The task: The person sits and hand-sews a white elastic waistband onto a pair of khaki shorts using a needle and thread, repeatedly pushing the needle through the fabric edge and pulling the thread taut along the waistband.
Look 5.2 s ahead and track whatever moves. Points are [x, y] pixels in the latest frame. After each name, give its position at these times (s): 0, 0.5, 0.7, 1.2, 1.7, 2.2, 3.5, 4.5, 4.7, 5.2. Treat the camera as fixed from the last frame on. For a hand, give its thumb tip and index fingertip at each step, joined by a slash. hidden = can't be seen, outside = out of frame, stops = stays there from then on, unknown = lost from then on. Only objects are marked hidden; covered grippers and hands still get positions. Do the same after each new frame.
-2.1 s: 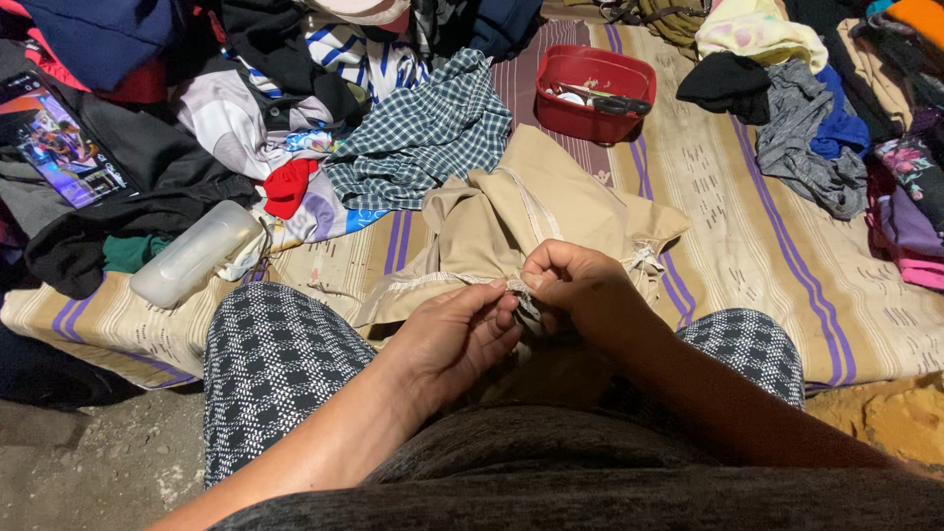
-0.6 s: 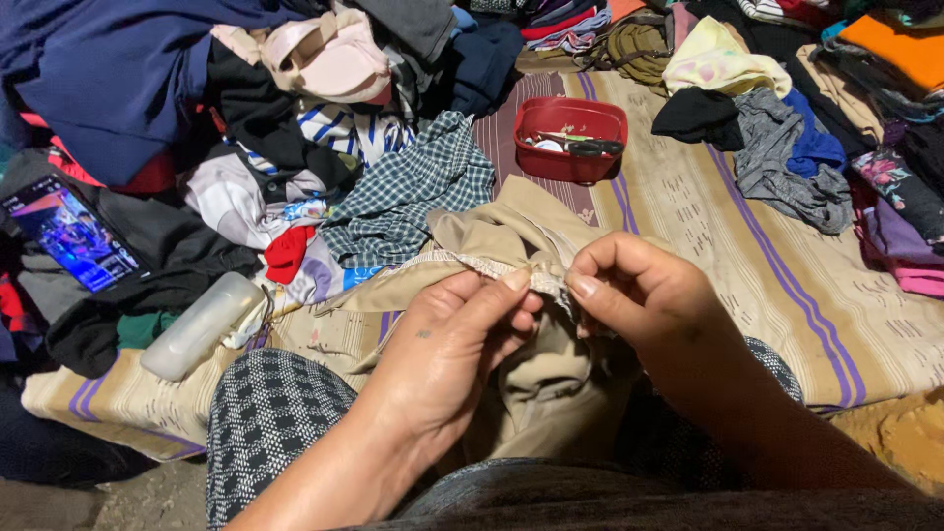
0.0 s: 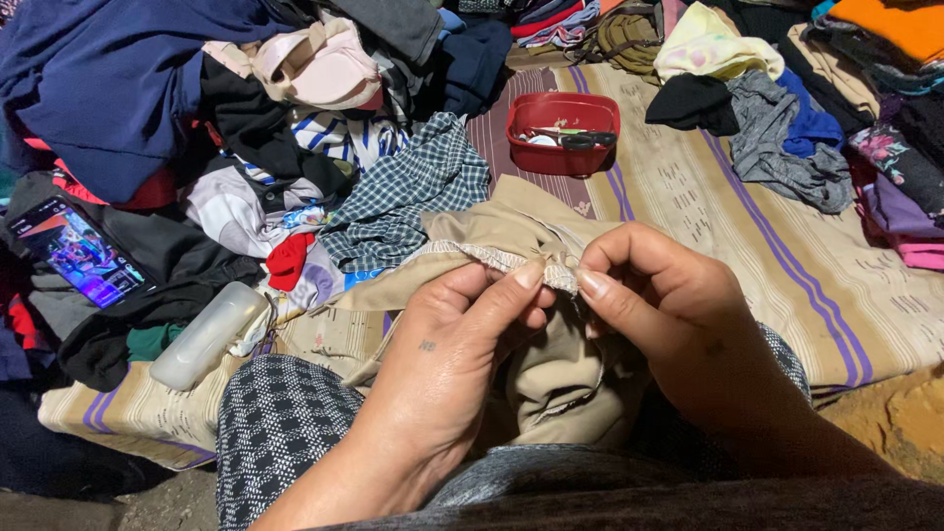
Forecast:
sewing needle with white thread: [575, 274] [567, 271] [582, 282] [543, 280] [559, 238] [540, 287] [556, 301] [543, 312] [544, 303] [545, 298]
left hand: [528, 270]/[544, 289] [542, 276]/[554, 295] [543, 293]/[550, 318] [549, 301]/[550, 326] [559, 313]/[562, 339] [553, 309]/[553, 336] [535, 295]/[538, 319] [526, 308]/[527, 322] [528, 303]/[530, 319] [548, 316]/[558, 333]
right hand: [589, 286]/[585, 290] [589, 282]/[586, 283] [605, 273]/[604, 265] [557, 283]/[560, 276] [568, 248]/[578, 248] [554, 291]/[565, 281] [575, 310]/[560, 314] [556, 321]/[563, 315] [558, 311]/[566, 298] [554, 298]/[567, 296]

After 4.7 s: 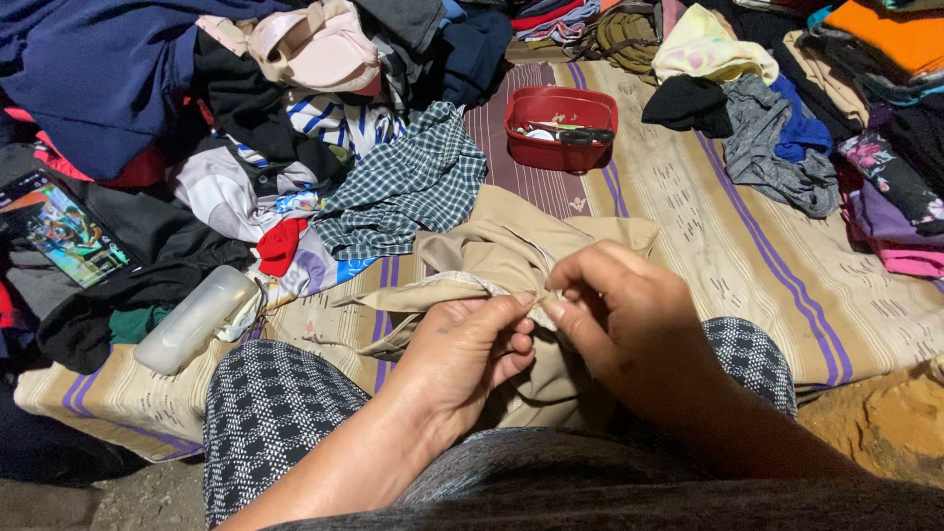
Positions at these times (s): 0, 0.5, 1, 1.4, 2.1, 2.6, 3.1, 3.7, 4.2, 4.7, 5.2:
khaki shorts: [524, 285] [525, 286] [525, 284] [524, 287] [525, 294] [527, 298] [514, 292] [513, 294] [520, 302] [509, 298] [517, 290]
sewing needle with white thread: [541, 296] [542, 292] [538, 291] [541, 292] [614, 200] [742, 243] [508, 314] [516, 318] [628, 149] [530, 290] [526, 326]
left hand: [525, 297]/[526, 313] [544, 310]/[553, 327] [543, 305]/[550, 325] [547, 309]/[554, 327] [526, 303]/[525, 318] [476, 312]/[480, 321] [499, 317]/[506, 328] [506, 316]/[508, 331] [492, 319]/[494, 334] [495, 312]/[500, 326] [480, 335]/[458, 342]
right hand: [555, 305]/[563, 293] [551, 292]/[564, 291] [553, 293]/[560, 287] [554, 295]/[563, 289] [628, 199]/[625, 219] [819, 130]/[814, 132] [518, 324]/[533, 306] [520, 310]/[524, 325] [652, 152]/[644, 160] [540, 295]/[534, 289] [537, 334]/[541, 319]

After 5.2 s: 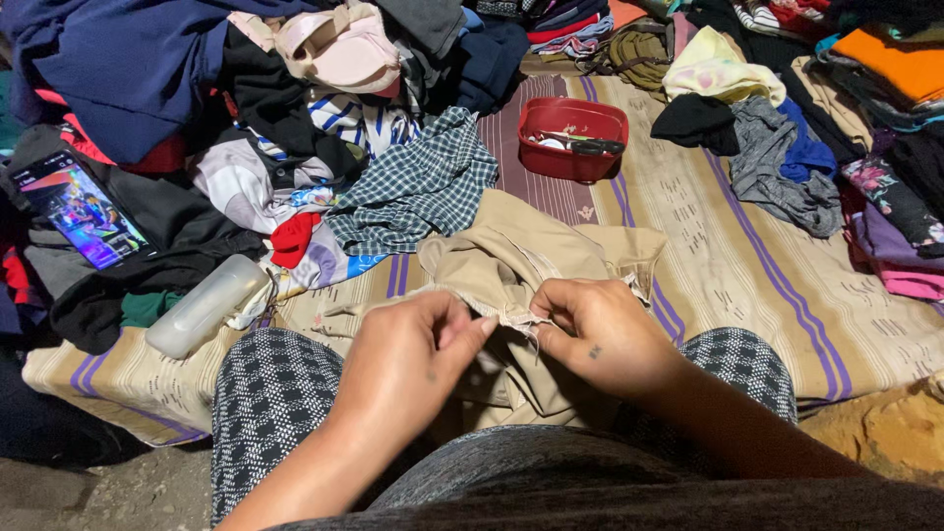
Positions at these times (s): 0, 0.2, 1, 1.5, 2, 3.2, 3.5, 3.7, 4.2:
khaki shorts: [524, 292] [525, 291] [525, 299] [512, 302] [510, 304] [503, 295] stops
sewing needle with white thread: [531, 327] [524, 327] [466, 285] [414, 228] [407, 253] [509, 308] [490, 306] [483, 299] [492, 305]
left hand: [486, 333]/[464, 340] [500, 333]/[510, 301] [452, 280]/[460, 289] [406, 221]/[411, 230] [400, 250]/[402, 266] [460, 328]/[472, 339] [466, 321]/[471, 330] [469, 320]/[475, 332] [481, 318]/[481, 334]
right hand: [541, 336]/[545, 322] [540, 340]/[541, 321] [563, 340]/[556, 296] [525, 348]/[534, 329] [548, 336]/[562, 328] [525, 310]/[527, 309] [504, 308]/[500, 297] [511, 306]/[498, 292] [521, 309]/[504, 297]

